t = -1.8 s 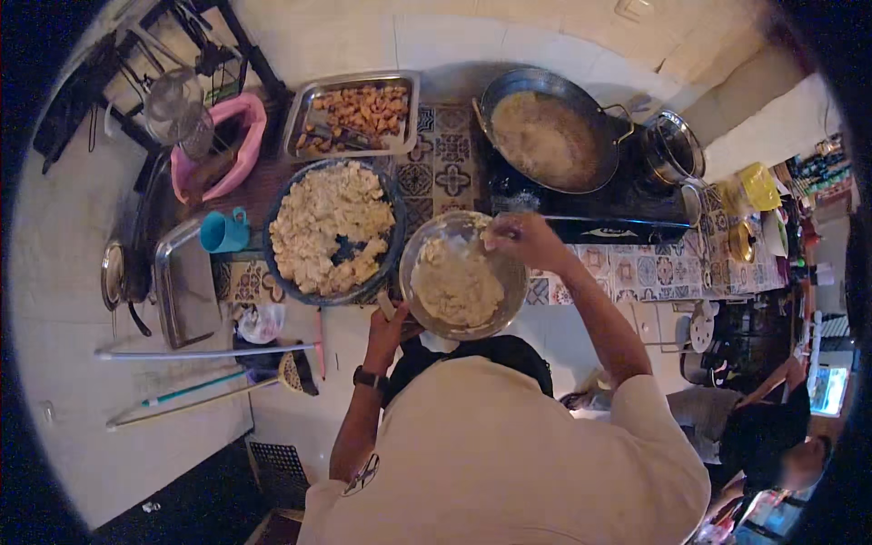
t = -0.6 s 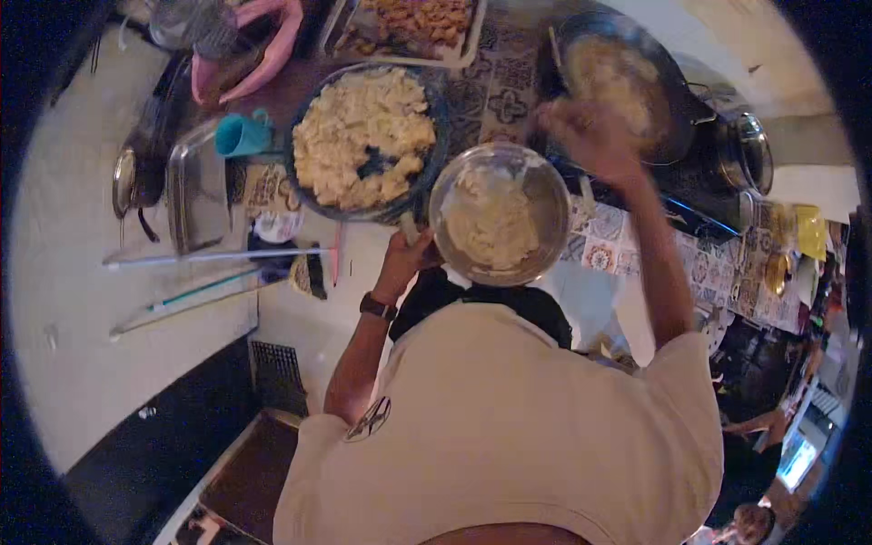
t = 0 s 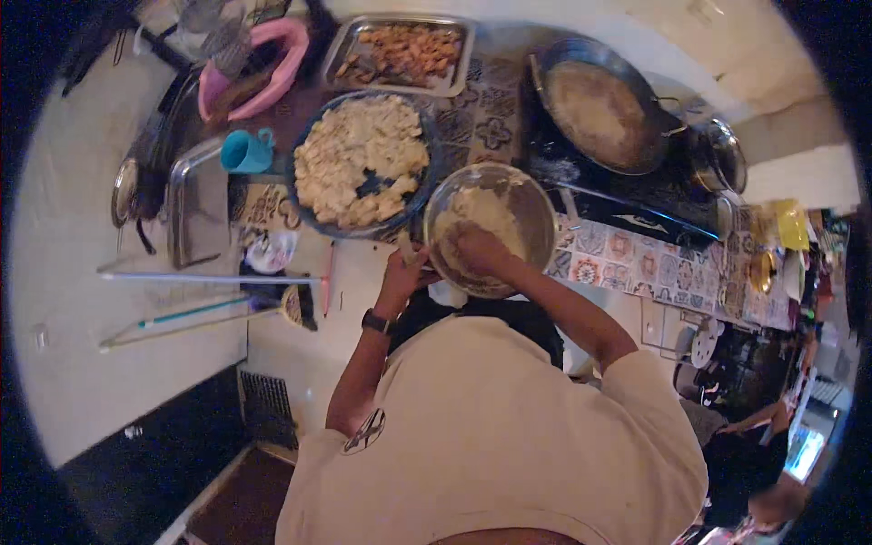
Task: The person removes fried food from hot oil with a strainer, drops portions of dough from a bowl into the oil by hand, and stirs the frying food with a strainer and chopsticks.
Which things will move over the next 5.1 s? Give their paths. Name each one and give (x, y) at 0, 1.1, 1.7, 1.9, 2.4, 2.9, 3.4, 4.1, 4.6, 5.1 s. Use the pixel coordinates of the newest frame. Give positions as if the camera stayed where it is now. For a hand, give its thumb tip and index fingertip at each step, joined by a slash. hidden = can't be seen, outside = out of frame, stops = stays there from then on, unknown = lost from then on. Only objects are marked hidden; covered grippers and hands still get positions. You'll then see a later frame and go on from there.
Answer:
portion of dough: hidden (491, 219) (501, 211) (501, 216) (589, 119) (625, 103) hidden hidden hidden hidden
portion of dough: hidden hidden hidden hidden hidden hidden hidden hidden (518, 183) (609, 87)
right hand: (458, 252)/(457, 240) (496, 219)/(496, 209) (499, 215)/(504, 211) (502, 218)/(505, 214) (591, 122)/(593, 116) (630, 74)/(631, 74) (484, 235)/(469, 212) (491, 208)/(492, 198) (529, 178)/(526, 173) (612, 82)/(617, 78)

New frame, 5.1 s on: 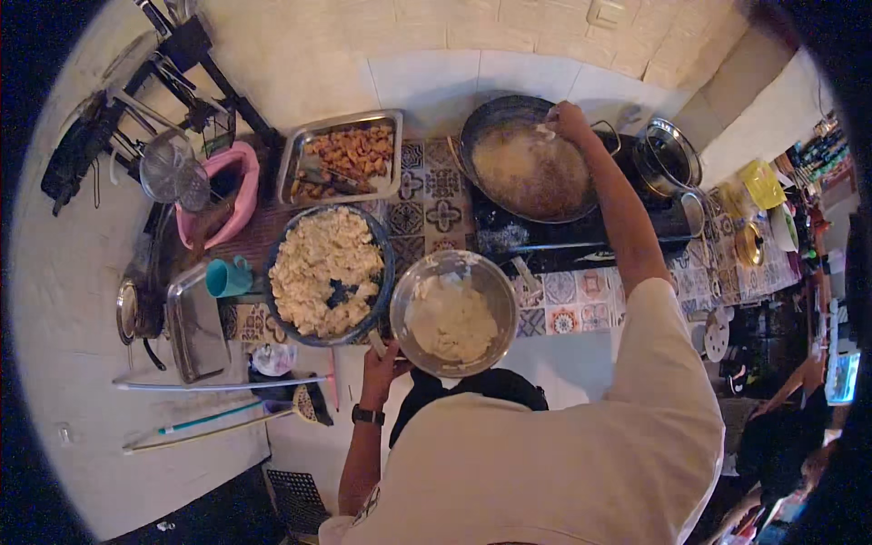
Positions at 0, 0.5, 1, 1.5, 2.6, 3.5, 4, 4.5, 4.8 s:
portion of dough: hidden hidden hidden (453, 302) (463, 288) (475, 304) (462, 291) (513, 136) hidden
right hand: (545, 127)/(549, 120) (482, 139)/(478, 130) (461, 314)/(447, 305) (448, 305)/(453, 296) (459, 292)/(457, 285) (480, 296)/(479, 286) (469, 292)/(471, 281) (512, 131)/(511, 121) (478, 105)/(486, 100)

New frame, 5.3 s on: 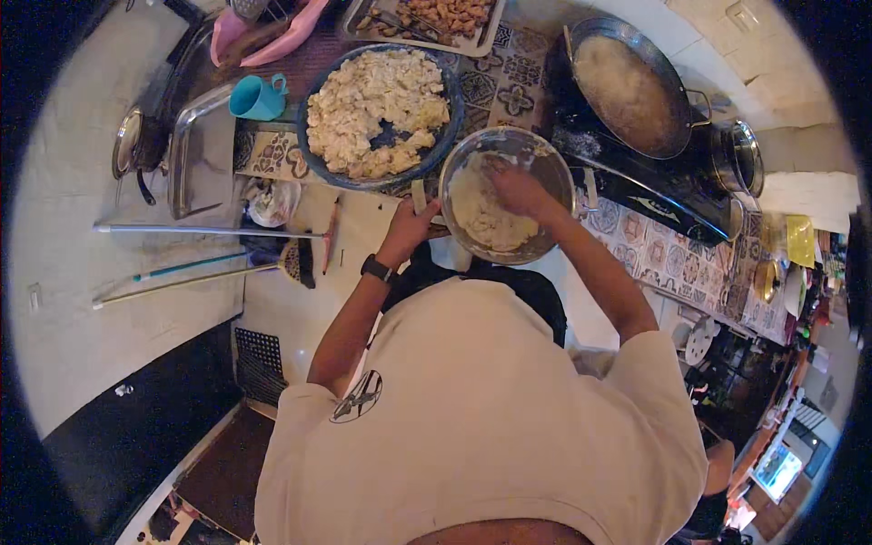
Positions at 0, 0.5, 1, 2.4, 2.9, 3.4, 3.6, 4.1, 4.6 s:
portion of dough: hidden hidden hidden hidden (488, 210) (627, 131) (630, 131) hidden hidden
right hand: (496, 193)/(486, 176) (499, 219)/(486, 201) (489, 215)/(487, 202) (493, 221)/(484, 208) (487, 216)/(486, 200) (626, 138)/(632, 137) (644, 128)/(651, 122) (507, 211)/(503, 200) (517, 197)/(520, 195)

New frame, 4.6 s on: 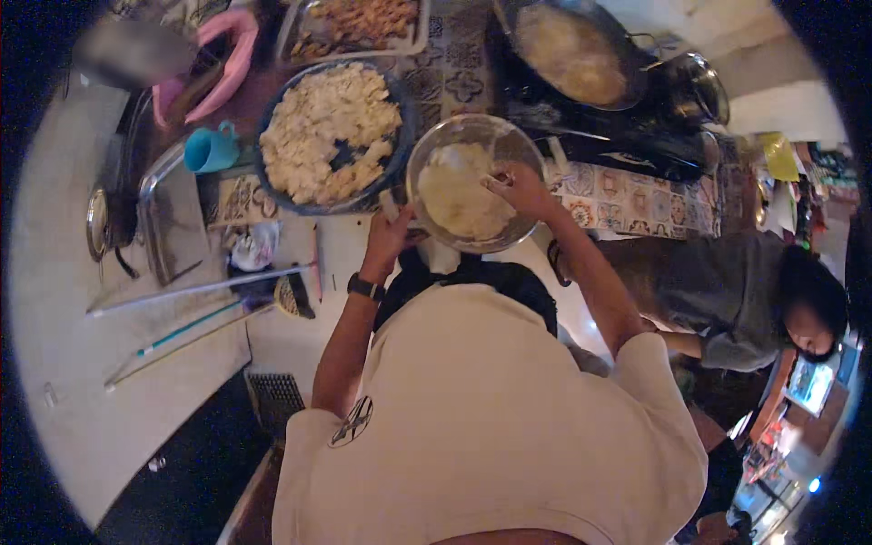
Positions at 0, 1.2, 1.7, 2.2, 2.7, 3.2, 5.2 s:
portion of dough: hidden hidden (501, 174) (497, 184) (498, 177) (614, 87) hidden
right hand: (487, 183)/(490, 181) (496, 187)/(497, 184) (495, 177)/(495, 168) (493, 185)/(496, 173) (493, 175)/(498, 170) (612, 80)/(621, 79) (489, 165)/(498, 158)

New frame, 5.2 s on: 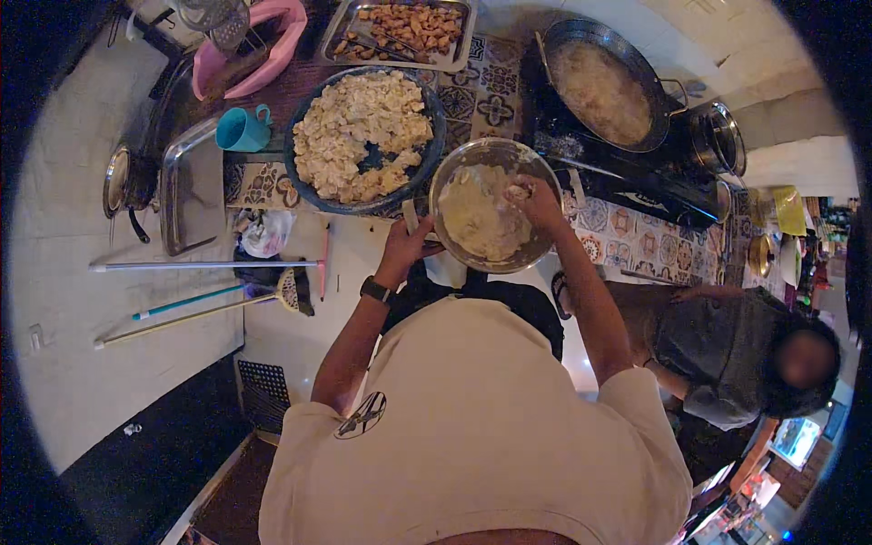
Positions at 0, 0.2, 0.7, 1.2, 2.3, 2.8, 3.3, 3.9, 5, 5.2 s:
portion of dough: (514, 193) (518, 188) (498, 204) (504, 209) (510, 205) (509, 200) (501, 199) (517, 178) hidden hidden
right hand: (509, 189)/(518, 183) (512, 187)/(516, 187) (502, 203)/(504, 197) (513, 211)/(503, 201) (511, 203)/(508, 193) (511, 204)/(505, 195) (500, 197)/(499, 186) (514, 181)/(518, 171) (623, 81)/(618, 77) (503, 201)/(502, 194)

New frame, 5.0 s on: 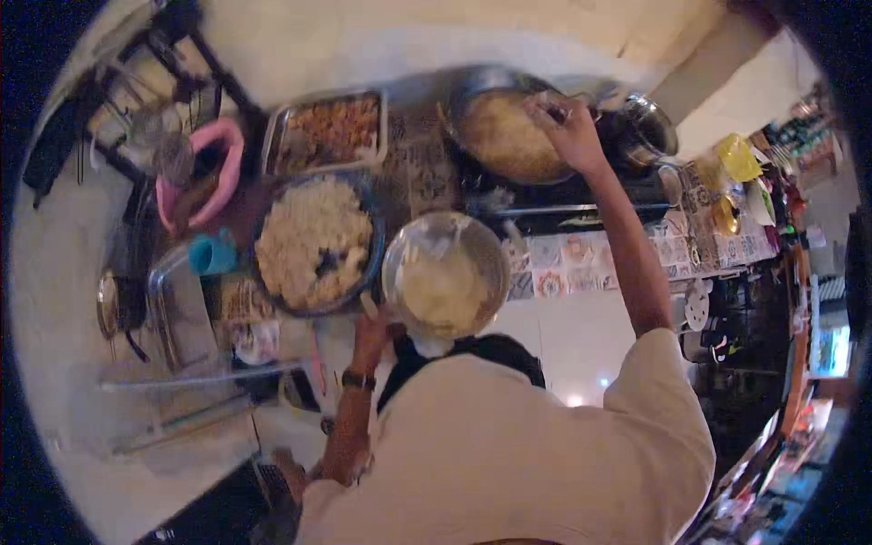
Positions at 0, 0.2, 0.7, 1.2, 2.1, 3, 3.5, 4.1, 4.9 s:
portion of dough: hidden hidden (435, 294) (485, 240) hidden hidden hidden hidden hidden
portion of dough: hidden hidden hidden hidden hidden (439, 274) (496, 184) hidden hidden
right hand: (531, 118)/(527, 115) (454, 264)/(453, 258) (436, 299)/(433, 290) (491, 241)/(493, 234) (446, 266)/(447, 260) (440, 278)/(441, 273) (502, 185)/(505, 180) (452, 255)/(448, 247) (432, 263)/(429, 257)

